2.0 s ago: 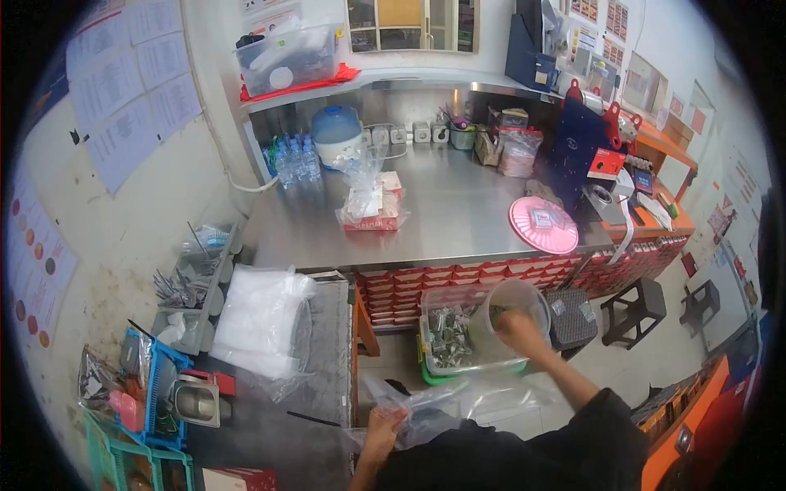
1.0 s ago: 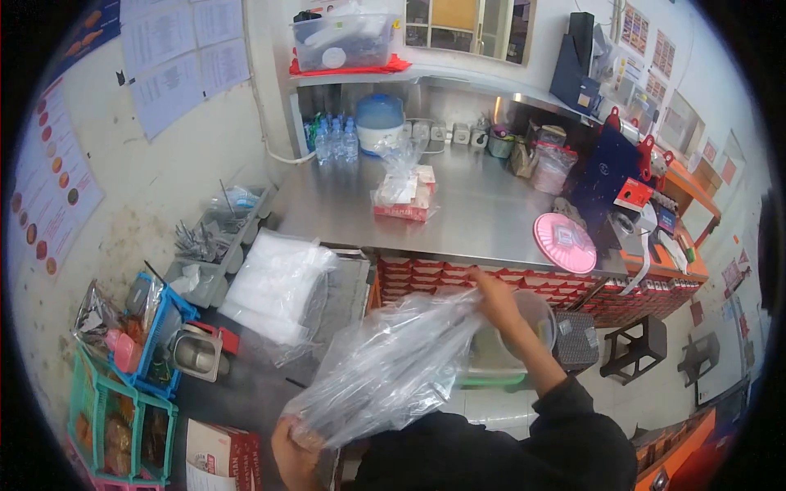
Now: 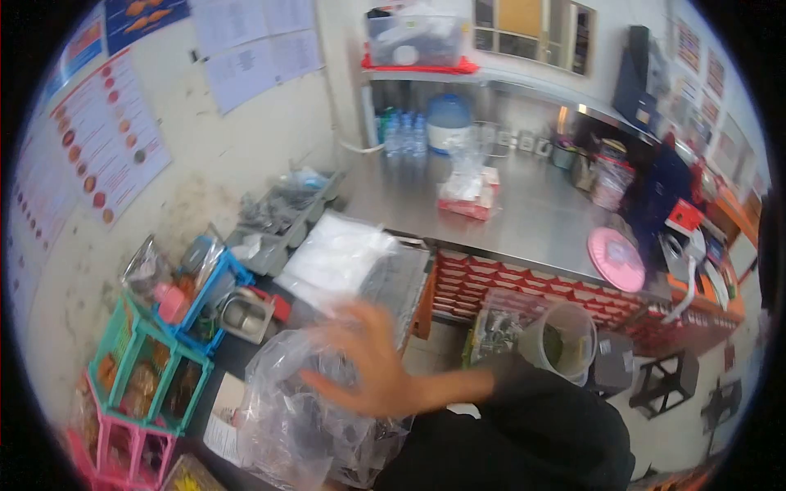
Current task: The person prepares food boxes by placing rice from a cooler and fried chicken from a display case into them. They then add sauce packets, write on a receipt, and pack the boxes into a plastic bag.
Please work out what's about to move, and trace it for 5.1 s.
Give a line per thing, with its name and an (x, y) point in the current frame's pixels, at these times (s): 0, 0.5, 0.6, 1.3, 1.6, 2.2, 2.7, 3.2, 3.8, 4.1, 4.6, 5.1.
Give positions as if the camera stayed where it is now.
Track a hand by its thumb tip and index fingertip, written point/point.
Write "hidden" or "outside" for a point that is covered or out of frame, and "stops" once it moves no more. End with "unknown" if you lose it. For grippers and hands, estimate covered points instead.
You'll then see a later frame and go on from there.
large clear plastic bag: (313, 411) (321, 476) (317, 477) (343, 428) (344, 433) (319, 430) (338, 427) (336, 416) stops
left hand: (307, 461)/(288, 458) outside (323, 471)/(309, 465) (333, 460)/(316, 460) (349, 428)/(333, 414) (359, 430)/(318, 421) (347, 423)/(323, 418) (340, 415)/(316, 413) (342, 406)/(318, 407) (347, 405)/(325, 408) (350, 405)/(329, 408) (354, 408)/(331, 411)
right hand: (299, 371)/(294, 327) (333, 448)/(318, 431) (331, 453)/(321, 440) (359, 396)/(343, 399) (348, 408)/(336, 412) (344, 402)/(334, 408) (248, 240)/(245, 239) (247, 246)/(246, 244) (247, 228)/(241, 229) (253, 246)/(253, 245) (243, 234)/(242, 236) (234, 205)/(233, 205)

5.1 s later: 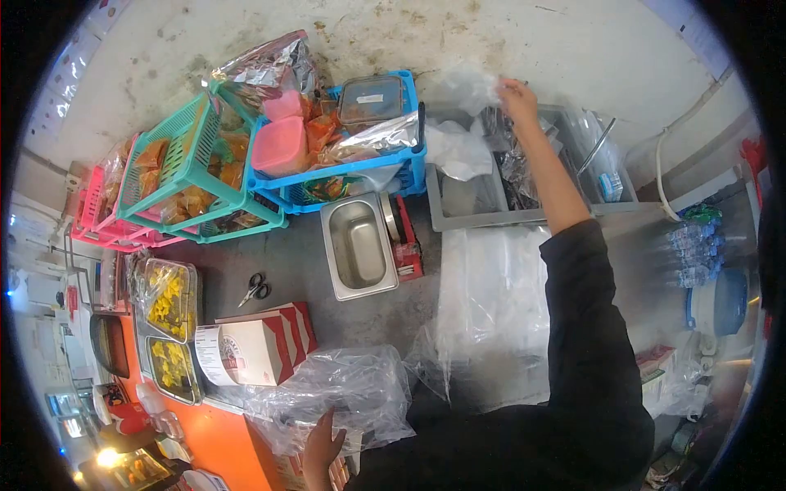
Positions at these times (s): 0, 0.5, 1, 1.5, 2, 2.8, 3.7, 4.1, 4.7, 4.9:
large clear plastic bag: (336, 396) (336, 395) (337, 395) (335, 395) (331, 389) (331, 389) (331, 389) (331, 389) (331, 389) (307, 396)
stacked red and white food boxes with receipt: (255, 347) (255, 347) (255, 347) (255, 347) (255, 347) (257, 336) (333, 466) (310, 391) (315, 389) (289, 406)
thin clear plastic gloves: (467, 91) (477, 157) (475, 167) (470, 127) (651, 304) hidden hidden hidden hidden hidden
left hand: (344, 429)/(331, 404) (346, 427)/(332, 402) (347, 430)/(331, 405) (344, 433)/(331, 408) (278, 471)/(277, 461) (213, 333)/(229, 327) (286, 456)/(303, 450) (268, 382)/(283, 375) (238, 417)/(216, 396) (212, 435)/(210, 426)
right hand: (497, 84)/(494, 82) (462, 157)/(465, 153) (466, 142)/(463, 138) (489, 97)/(487, 97) (673, 351)/(689, 293) (277, 312)/(281, 306) (353, 437)/(348, 431) (327, 372)/(322, 367) (387, 406)/(391, 389) (360, 419)/(361, 407)

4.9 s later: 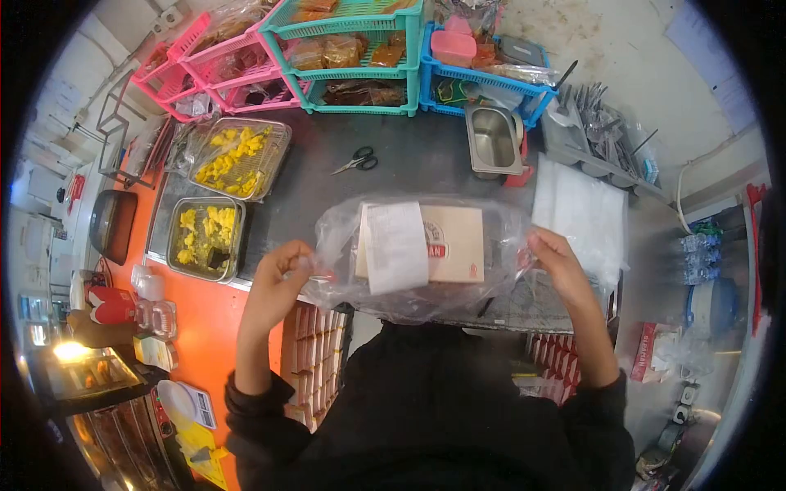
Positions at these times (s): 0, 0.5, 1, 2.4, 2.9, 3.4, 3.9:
large clear plastic bag: (418, 258) (430, 248) (433, 260) (404, 258) (418, 239) (415, 305) (399, 258)
stacked red and white food boxes with receipt: (421, 245) (430, 257) (420, 247) (423, 257) (426, 251) (445, 262) (447, 287)
left hand: (303, 268)/(311, 251) (272, 250)/(247, 178) (322, 291)/(299, 239) (352, 306)/(367, 279) (401, 271)/(402, 246) (407, 290)/(418, 232) (412, 322)/(426, 286)
right hand: (526, 240)/(519, 236) (625, 229)/(595, 203) (550, 303)/(581, 220) (448, 290)/(458, 232) (441, 316)/(432, 240) (395, 304)/(392, 257) (378, 277)/(370, 189)

